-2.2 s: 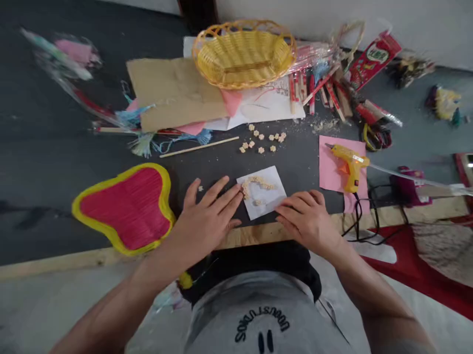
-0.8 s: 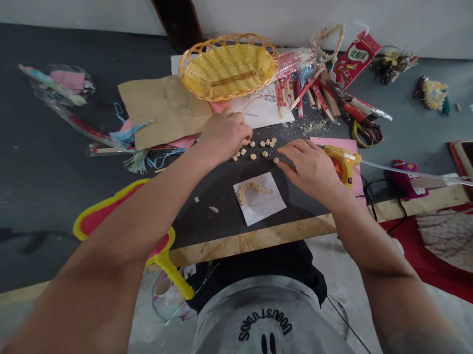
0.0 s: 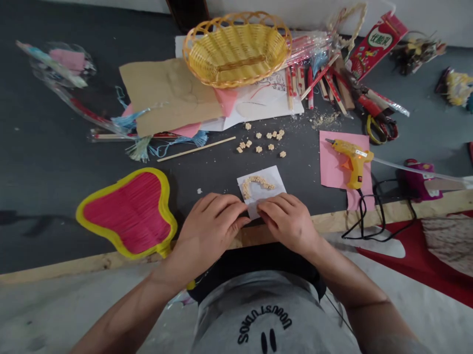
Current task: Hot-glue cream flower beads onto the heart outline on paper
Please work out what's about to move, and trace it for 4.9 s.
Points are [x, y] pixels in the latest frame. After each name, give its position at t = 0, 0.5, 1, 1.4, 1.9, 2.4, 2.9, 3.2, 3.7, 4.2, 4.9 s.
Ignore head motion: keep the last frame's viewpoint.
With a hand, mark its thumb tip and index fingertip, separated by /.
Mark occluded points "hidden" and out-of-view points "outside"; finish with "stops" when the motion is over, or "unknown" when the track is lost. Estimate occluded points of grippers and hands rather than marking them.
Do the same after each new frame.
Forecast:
cream flower bead: [256, 175] [258, 206] [255, 206] [251, 200] stops
left hand: [248, 217]/[248, 210] [242, 229]/[253, 216] [243, 229]/[252, 216] [242, 229]/[249, 216] [243, 226]/[247, 213] [244, 230]/[247, 214] stops
right hand: [262, 210]/[256, 211] [262, 213]/[260, 211] [259, 211]/[260, 210] [255, 203]/[251, 202] [252, 204]/[254, 203] [251, 204]/[253, 204] [252, 205]/[252, 203] [273, 203]/[268, 205] [268, 190]/[267, 180] [269, 197]/[267, 195] [253, 203]/[253, 203]

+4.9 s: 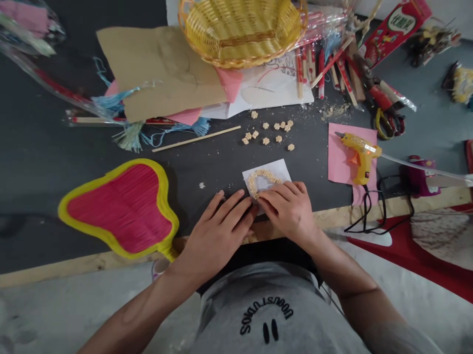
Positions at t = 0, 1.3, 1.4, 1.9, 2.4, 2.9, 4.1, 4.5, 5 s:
yellow hot glue gun: [363, 151] [363, 151] [363, 151] [363, 151] [363, 151] [363, 151] [410, 164] [340, 197] [306, 199]
left hand: [248, 226]/[257, 210] [249, 227]/[255, 211] [250, 227]/[255, 211] [249, 226]/[257, 210] [249, 227]/[257, 210] [246, 226]/[257, 211] [248, 223]/[252, 209] [247, 206]/[248, 199] [257, 199]/[253, 198]
right hand: [260, 198]/[259, 198] [269, 193]/[267, 194] [269, 193]/[265, 192] [261, 198]/[257, 194] [262, 196]/[258, 197] [310, 183]/[304, 176] [382, 182]/[388, 173] [331, 217]/[317, 209] [303, 218]/[286, 205]

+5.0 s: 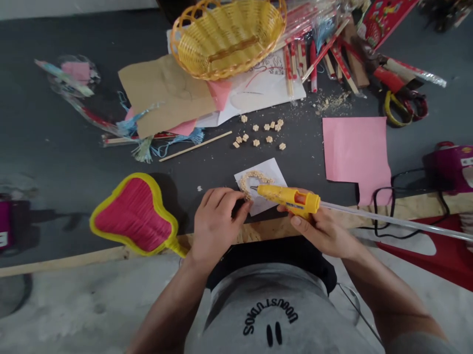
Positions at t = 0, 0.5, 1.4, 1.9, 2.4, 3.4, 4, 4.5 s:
left hand: [248, 200]/[244, 199] [248, 197]/[244, 199] [237, 203]/[238, 198] stops
right hand: [292, 220]/[277, 206] [295, 217]/[279, 203] [296, 219]/[286, 220] [293, 221]/[286, 224] [294, 223]/[287, 227] [296, 223]/[290, 228] [297, 224]/[292, 233] [301, 225]/[290, 225]

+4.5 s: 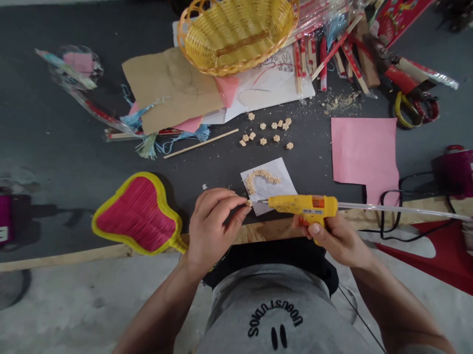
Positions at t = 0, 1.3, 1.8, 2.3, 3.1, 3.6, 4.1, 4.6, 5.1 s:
yellow hot glue gun: [310, 207] [359, 143] stops
left hand: [245, 206]/[245, 202] [250, 208]/[246, 203] [250, 221]/[251, 215] [250, 222]/[254, 216] stops
right hand: [310, 227]/[298, 226] [272, 207]/[270, 204] [252, 201]/[259, 200] [254, 198]/[260, 201] [254, 202]/[260, 199] [255, 199]/[260, 199] [255, 198]/[260, 199] [258, 203]/[262, 200] [269, 209]/[264, 207]

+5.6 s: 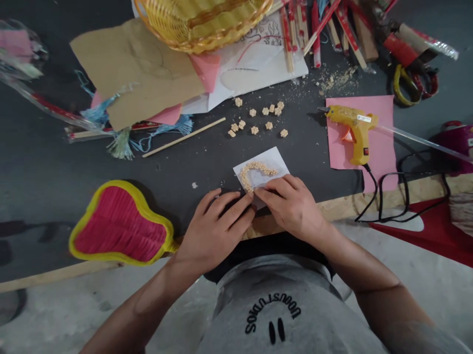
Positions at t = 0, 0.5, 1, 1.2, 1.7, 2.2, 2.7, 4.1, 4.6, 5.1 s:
white paper with beaded heart outline: [262, 176] [262, 176] [262, 176] [262, 176] [262, 176] [262, 176] [262, 176] [270, 180] [274, 181] [274, 181]
cream flower bead: [251, 194] [251, 193] [250, 194] [250, 194] [250, 194] [249, 193] [249, 194] [248, 178] stops
left hand: [245, 219]/[254, 211] [244, 218]/[253, 212] [243, 218]/[254, 210] [244, 218]/[253, 210] [243, 220]/[253, 212] [244, 223]/[253, 213] [242, 222]/[253, 213] [251, 218]/[254, 200] [227, 143]/[232, 128] [271, 121]/[271, 121]
right hand: [264, 198]/[256, 193] [269, 201]/[257, 196] [269, 205]/[258, 198] [269, 203]/[259, 196] [250, 194]/[260, 197] [250, 191]/[259, 195] [251, 192]/[259, 195] [288, 208]/[285, 204] [337, 158]/[334, 142] [348, 144]/[358, 138]

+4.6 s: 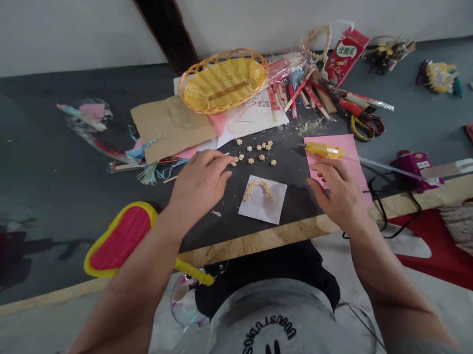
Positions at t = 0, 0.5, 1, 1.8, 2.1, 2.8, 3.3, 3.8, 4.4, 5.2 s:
yellow hot glue gun: [327, 153] [329, 154] [343, 147] [307, 201] [302, 206] [299, 208] [300, 208] [300, 208] [298, 210] hidden
cream flower bead: [262, 157] [263, 152] [240, 173] [247, 205] [249, 207] [249, 209] [248, 210] [250, 211] [247, 210] [241, 208]
left hand: [229, 170]/[234, 160] [263, 154]/[263, 153] [245, 178]/[240, 169] [249, 209]/[246, 200] [252, 213]/[249, 205] [252, 213]/[248, 206] [252, 214]/[247, 208] [251, 216]/[249, 208] [248, 213]/[244, 206] [239, 211]/[240, 204]
right hand: [312, 179]/[308, 167] [325, 168]/[333, 164] [337, 166]/[344, 156] [310, 221]/[305, 206] [305, 225]/[298, 214] [302, 226]/[296, 219] [301, 227]/[296, 223] [301, 226]/[298, 217] [301, 228]/[297, 219] unknown

